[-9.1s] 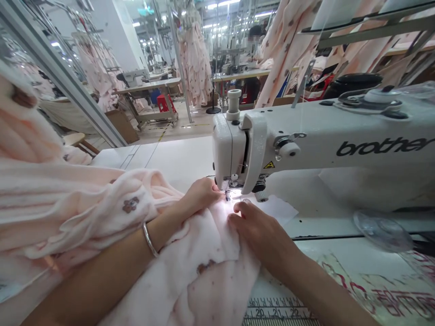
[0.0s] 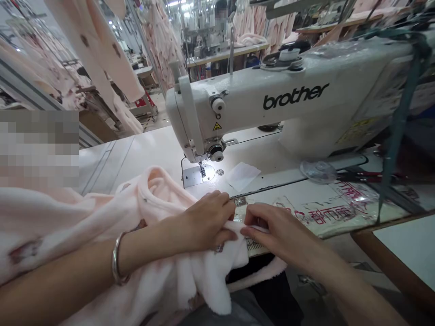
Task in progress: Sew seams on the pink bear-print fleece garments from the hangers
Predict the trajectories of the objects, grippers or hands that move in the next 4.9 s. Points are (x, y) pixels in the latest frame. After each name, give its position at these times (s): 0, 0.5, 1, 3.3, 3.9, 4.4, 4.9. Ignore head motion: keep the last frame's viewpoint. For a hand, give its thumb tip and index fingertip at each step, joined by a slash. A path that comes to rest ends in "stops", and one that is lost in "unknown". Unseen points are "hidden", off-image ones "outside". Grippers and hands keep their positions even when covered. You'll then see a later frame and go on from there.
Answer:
pink bear-print fleece garment: (136, 217) (143, 238) (140, 216) (115, 197) (118, 194) (120, 187) (118, 188)
left hand: (234, 239)/(230, 224) (224, 215)/(206, 218) (222, 212)/(219, 217) (198, 169)/(188, 173) (197, 169)/(195, 174) unknown
right hand: (248, 227)/(255, 232) (230, 209)/(235, 207) (234, 210)/(231, 202) (220, 186)/(209, 193) (224, 199)/(209, 200) (217, 194)/(202, 189) (220, 198)/(204, 184)

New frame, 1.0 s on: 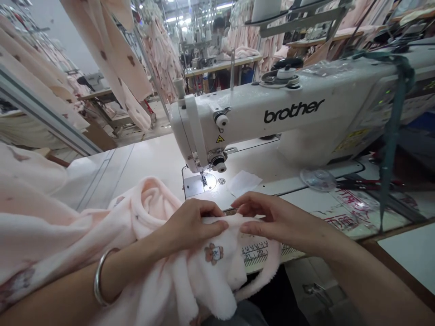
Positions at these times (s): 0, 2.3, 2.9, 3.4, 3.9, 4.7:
pink bear-print fleece garment: (143, 231) (116, 209) (118, 206) (120, 199) (119, 200) hidden
left hand: (226, 224)/(223, 229) (199, 178)/(190, 183) (198, 178)/(197, 183) unknown
right hand: (239, 222)/(235, 213) (222, 196)/(212, 203) (227, 209)/(212, 211) (219, 204)/(204, 198) (223, 208)/(206, 194) (147, 315)/(172, 321)

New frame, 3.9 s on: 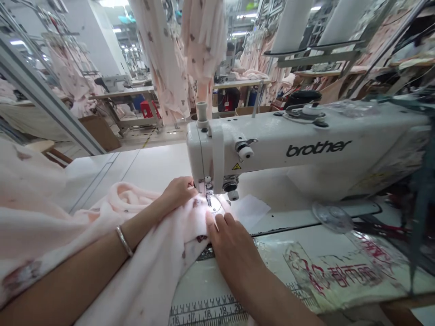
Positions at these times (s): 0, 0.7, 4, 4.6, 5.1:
left hand: (196, 191)/(197, 192) outside outside unknown
right hand: (227, 236)/(209, 216) outside outside unknown

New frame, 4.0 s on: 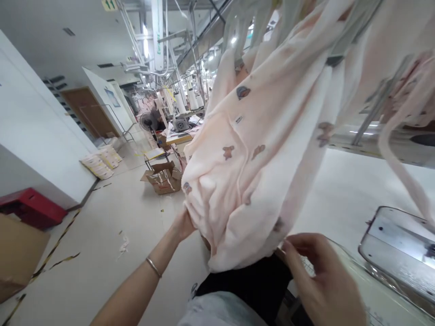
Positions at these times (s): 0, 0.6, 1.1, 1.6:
pink bear-print fleece garment: (248, 168) (239, 168) (238, 180) (217, 171)
left hand: (195, 200)/(203, 204) (218, 202)/(230, 193) (142, 159)/(147, 145) (118, 136)/(115, 141)
right hand: (288, 244)/(292, 244) (226, 225)/(225, 209) (272, 198)/(266, 212) (273, 210)/(272, 203)

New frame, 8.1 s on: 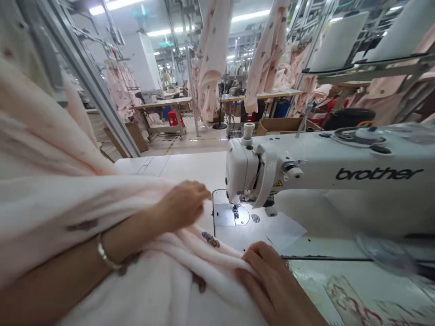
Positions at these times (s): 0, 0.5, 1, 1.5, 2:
pink bear-print fleece garment: (116, 208) (138, 223) (133, 242) (150, 232) (156, 235)
left hand: (199, 207)/(207, 206) (225, 286)/(225, 284) (258, 283)/(246, 265) (254, 278)/(242, 275) (254, 273)/(243, 278)

